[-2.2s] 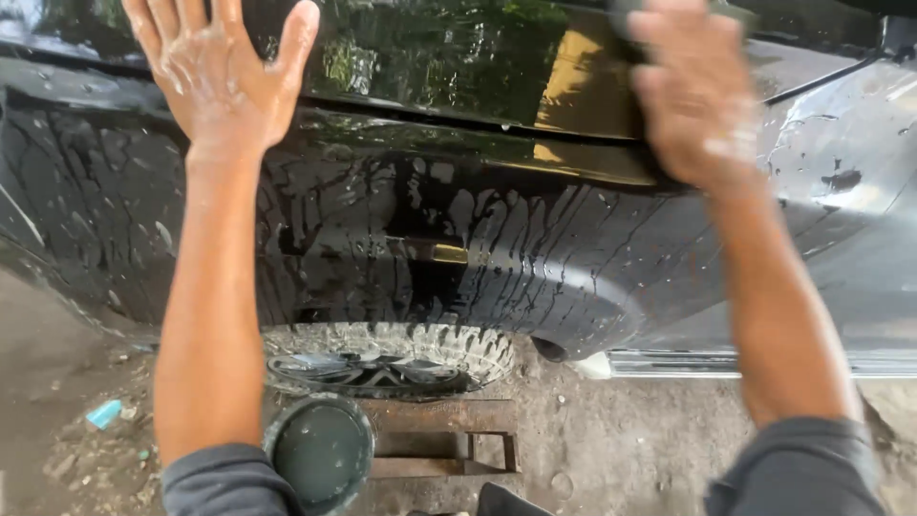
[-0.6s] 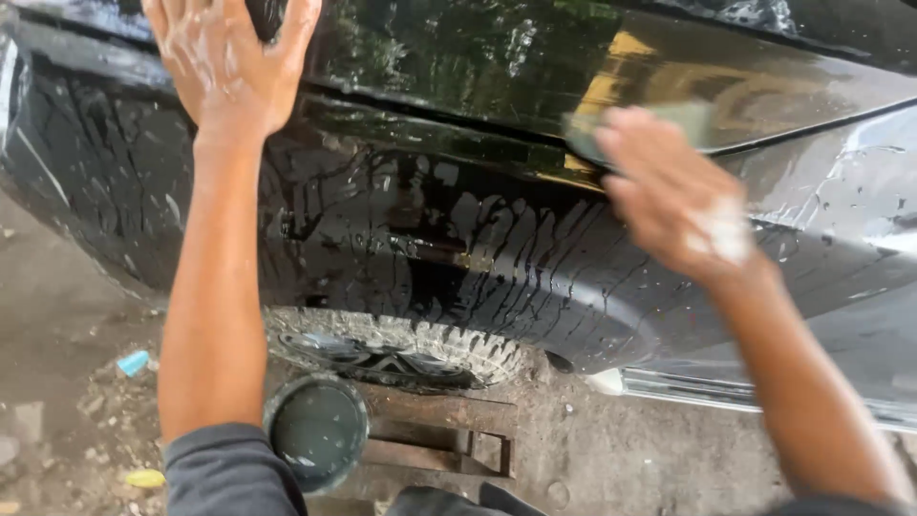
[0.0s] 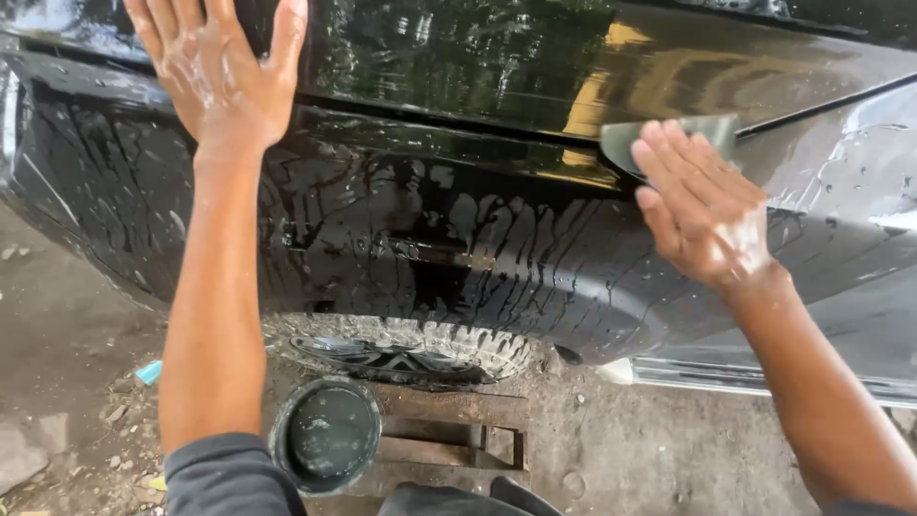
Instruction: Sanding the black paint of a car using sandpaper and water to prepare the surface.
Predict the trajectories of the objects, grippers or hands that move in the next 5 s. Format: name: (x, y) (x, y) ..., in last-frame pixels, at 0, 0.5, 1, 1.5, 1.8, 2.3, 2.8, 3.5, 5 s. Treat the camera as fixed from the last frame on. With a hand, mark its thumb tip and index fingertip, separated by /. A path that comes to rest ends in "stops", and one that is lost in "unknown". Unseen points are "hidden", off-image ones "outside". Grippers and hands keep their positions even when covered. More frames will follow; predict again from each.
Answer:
gray-green sandpaper sheet: (668, 145) (667, 134) (599, 141) (598, 77) (529, 66) (692, 21) (880, 23) (701, 14) (606, 98)
left hand: (297, 0)/outside (297, 4)/outside (299, 8)/outside (295, 1)/outside outside (267, 23)/outside (266, 55)/outside (283, 40)/outside (220, 16)/outside
right hand: (630, 178)/(626, 134) (619, 167)/(605, 123) (568, 181)/(561, 138) (544, 126)/(537, 76) (503, 130)/(492, 63) (633, 73)/(645, 11) (796, 63)/(804, 27) (634, 41)/outside (581, 138)/(573, 104)

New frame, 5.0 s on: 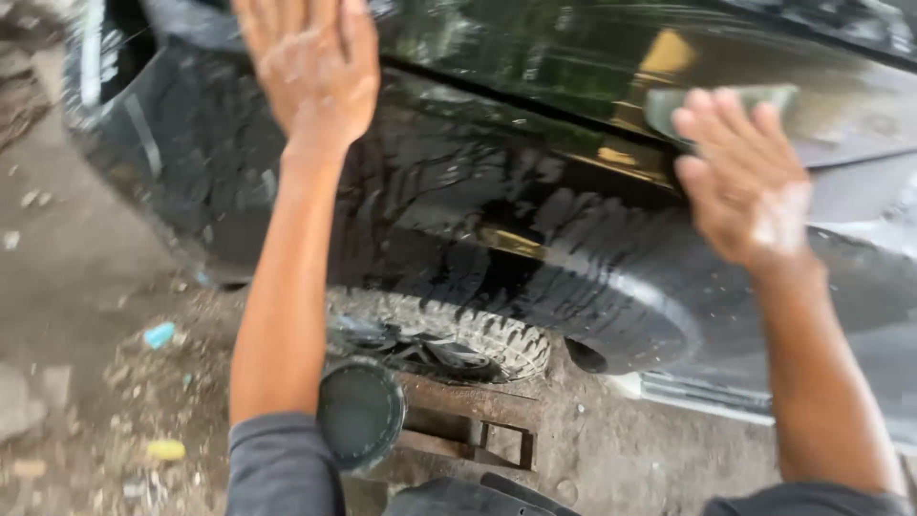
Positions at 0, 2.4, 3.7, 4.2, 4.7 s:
gray-green sandpaper sheet: (719, 112) (559, 40) (803, 113) outside outside
left hand: (354, 3)/outside outside outside outside outside
right hand: (686, 148)/(682, 115) (539, 101)/(537, 42) (761, 159)/(766, 117) outside outside

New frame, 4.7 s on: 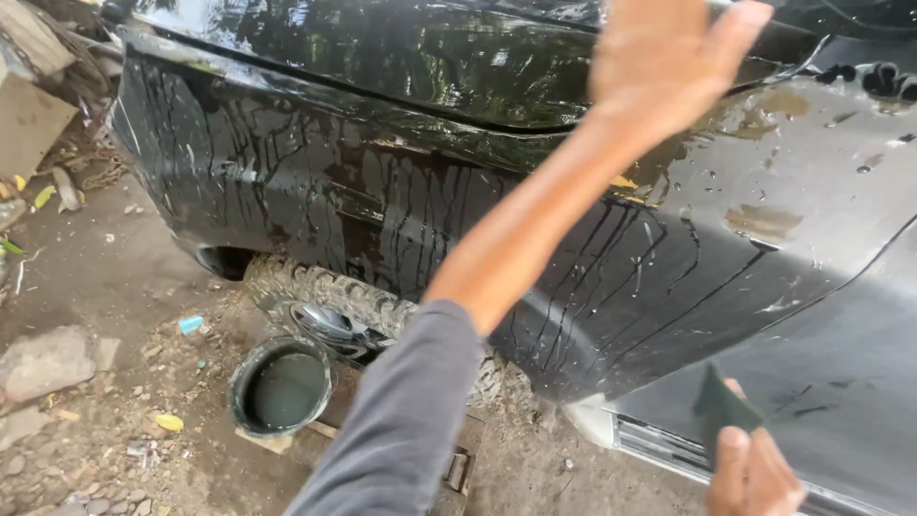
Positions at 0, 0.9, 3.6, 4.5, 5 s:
gray-green sandpaper sheet: (725, 411) (384, 376) hidden hidden hidden
left hand: (766, 13)/outside (324, 339)/(316, 356) (356, 59)/outside (232, 18)/outside unknown
right hand: (741, 423)/(734, 390) (379, 381)/(388, 386) unknown

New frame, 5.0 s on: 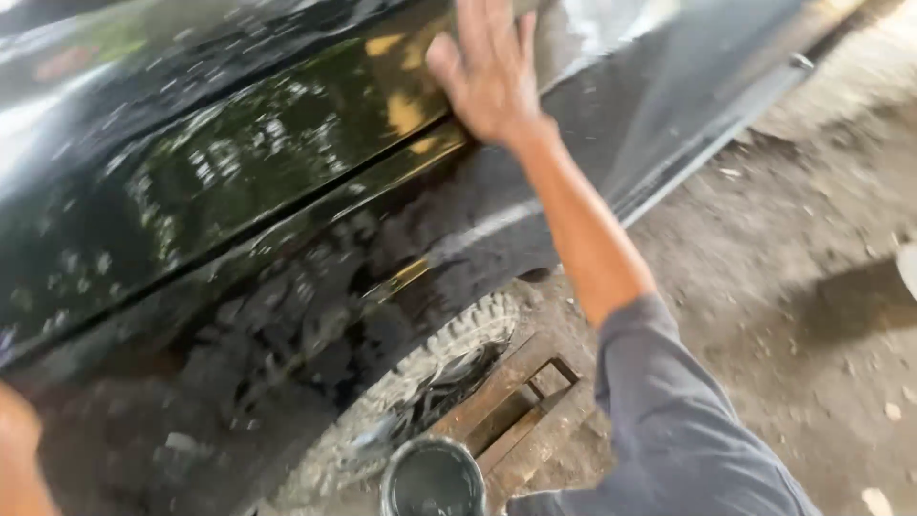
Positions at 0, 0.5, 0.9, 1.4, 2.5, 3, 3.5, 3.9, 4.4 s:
right hand: (437, 50)/outside (430, 49)/(441, 50) (344, 110)/(374, 44) (80, 273)/(75, 174) (270, 101)/(293, 121) (297, 85)/(333, 92) outside outside outside

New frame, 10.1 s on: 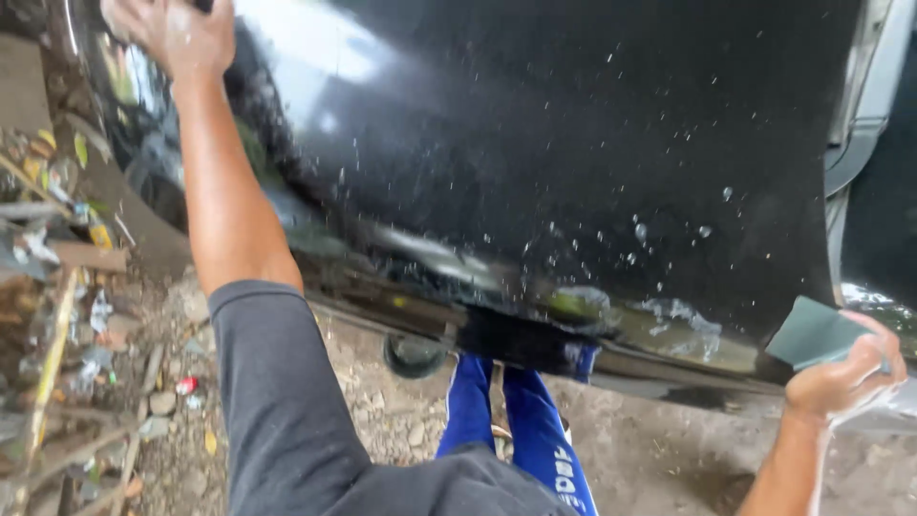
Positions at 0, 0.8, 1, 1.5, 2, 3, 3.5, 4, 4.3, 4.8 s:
gray-green sandpaper sheet: (820, 335) (840, 342) (843, 340) (881, 352) (680, 278) (745, 340) (751, 366) (787, 375) hidden hidden
pale gray wet sponge: hidden (715, 147) (733, 221) (749, 231) (690, 229) (400, 143) (406, 143) (559, 220) (734, 303) (692, 263)
left hand: (211, 13)/outside (722, 172)/(723, 160) (752, 244)/(737, 236) (770, 240)/(750, 228) (695, 233)/(694, 215) (426, 155)/(406, 127) (429, 156)/(412, 129) (597, 241)/(583, 220) (741, 316)/(745, 297) (702, 272)/(691, 256)
right hand: (868, 346)/(836, 332) (906, 347)/(868, 319) (913, 345)/(872, 322) (853, 332)/(901, 323) (655, 294)/(710, 244) (707, 317)/(772, 269) (706, 350)/(775, 310) (728, 360)/(802, 330) (653, 346)/(670, 301) (680, 349)/(705, 306)

